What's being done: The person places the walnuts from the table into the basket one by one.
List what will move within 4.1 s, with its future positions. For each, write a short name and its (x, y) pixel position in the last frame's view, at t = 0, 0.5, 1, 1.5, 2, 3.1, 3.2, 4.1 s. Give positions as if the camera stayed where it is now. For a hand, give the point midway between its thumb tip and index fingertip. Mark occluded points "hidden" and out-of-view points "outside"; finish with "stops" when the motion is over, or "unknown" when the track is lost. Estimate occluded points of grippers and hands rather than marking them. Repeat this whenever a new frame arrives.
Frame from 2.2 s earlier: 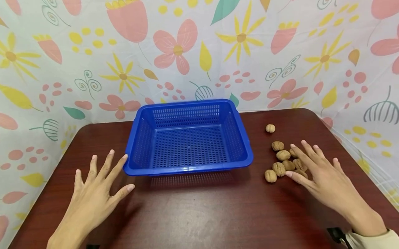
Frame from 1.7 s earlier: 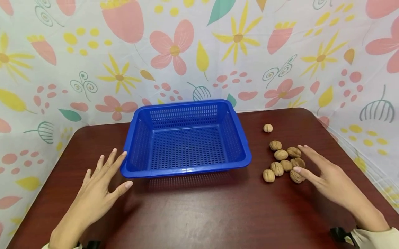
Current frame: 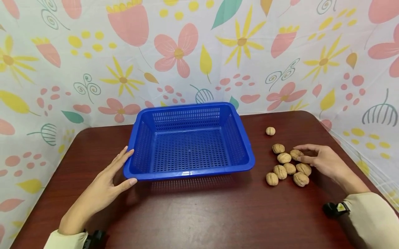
brown walnut: (297, 155) (295, 143) (259, 127) (208, 121) (171, 133) (157, 161) (157, 162) (156, 165)
right hand: (300, 153) (299, 142) (264, 124) (213, 121) (175, 131) (162, 160) (161, 161) (192, 124)

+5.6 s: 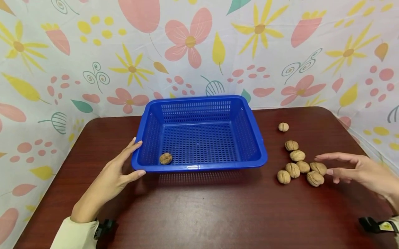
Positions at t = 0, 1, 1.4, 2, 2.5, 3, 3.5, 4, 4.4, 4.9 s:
round tan walnut: (319, 168) (320, 167) (324, 156) (298, 135) (244, 117) (197, 110) (176, 117) (170, 138) (168, 144) (168, 144)
right hand: (328, 163) (324, 165) (329, 154) (302, 132) (247, 115) (202, 108) (182, 115) (174, 135) (172, 142) (171, 142)

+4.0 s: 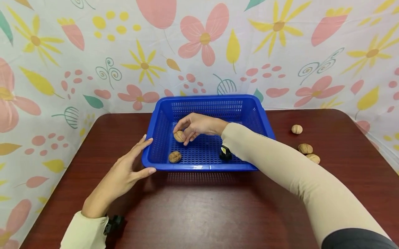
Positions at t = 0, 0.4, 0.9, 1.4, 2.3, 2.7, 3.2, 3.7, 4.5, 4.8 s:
large ridged walnut: (331, 184) (331, 184) (331, 184) (331, 184) (331, 184) (331, 184) (331, 184) (331, 184) (334, 178) (335, 163)
right hand: (184, 134) (181, 141) (180, 141) (193, 123) (288, 113) (329, 141) (348, 177) (341, 180) (341, 176) (342, 161)

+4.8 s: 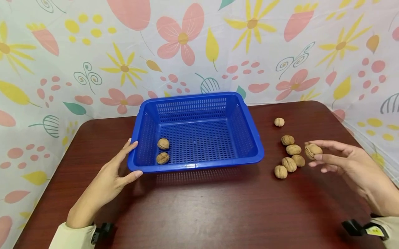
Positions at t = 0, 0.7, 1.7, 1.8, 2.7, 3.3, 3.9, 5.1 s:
large ridged walnut: (314, 151) (248, 110) (177, 110) (174, 111) (165, 126) stops
right hand: (320, 149) (252, 109) (182, 107) (179, 109) (171, 124) (172, 122) (206, 101) (311, 155)

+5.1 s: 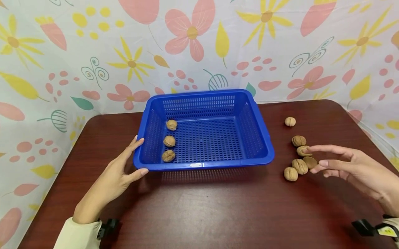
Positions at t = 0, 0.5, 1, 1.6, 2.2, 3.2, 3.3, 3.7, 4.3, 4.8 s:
small smooth brown walnut: (310, 163) (310, 163) (313, 167) (316, 162) (293, 133) (195, 111) (190, 114) (181, 133) (184, 149) (185, 151)
right hand: (321, 156) (322, 163) (318, 165) (321, 160) (300, 132) (201, 110) (196, 114) (185, 132) (190, 149) (191, 150)

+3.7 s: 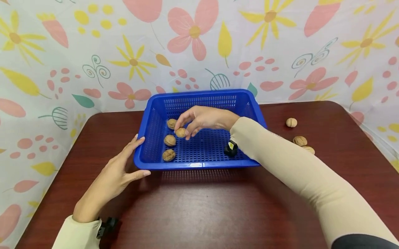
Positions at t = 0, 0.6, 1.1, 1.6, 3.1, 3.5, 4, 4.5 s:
small smooth brown walnut: (182, 132) (185, 149) (186, 151) (186, 152) stops
right hand: (186, 132) (191, 149) (192, 150) (191, 151) (309, 122) (319, 147) (315, 153) (317, 155)

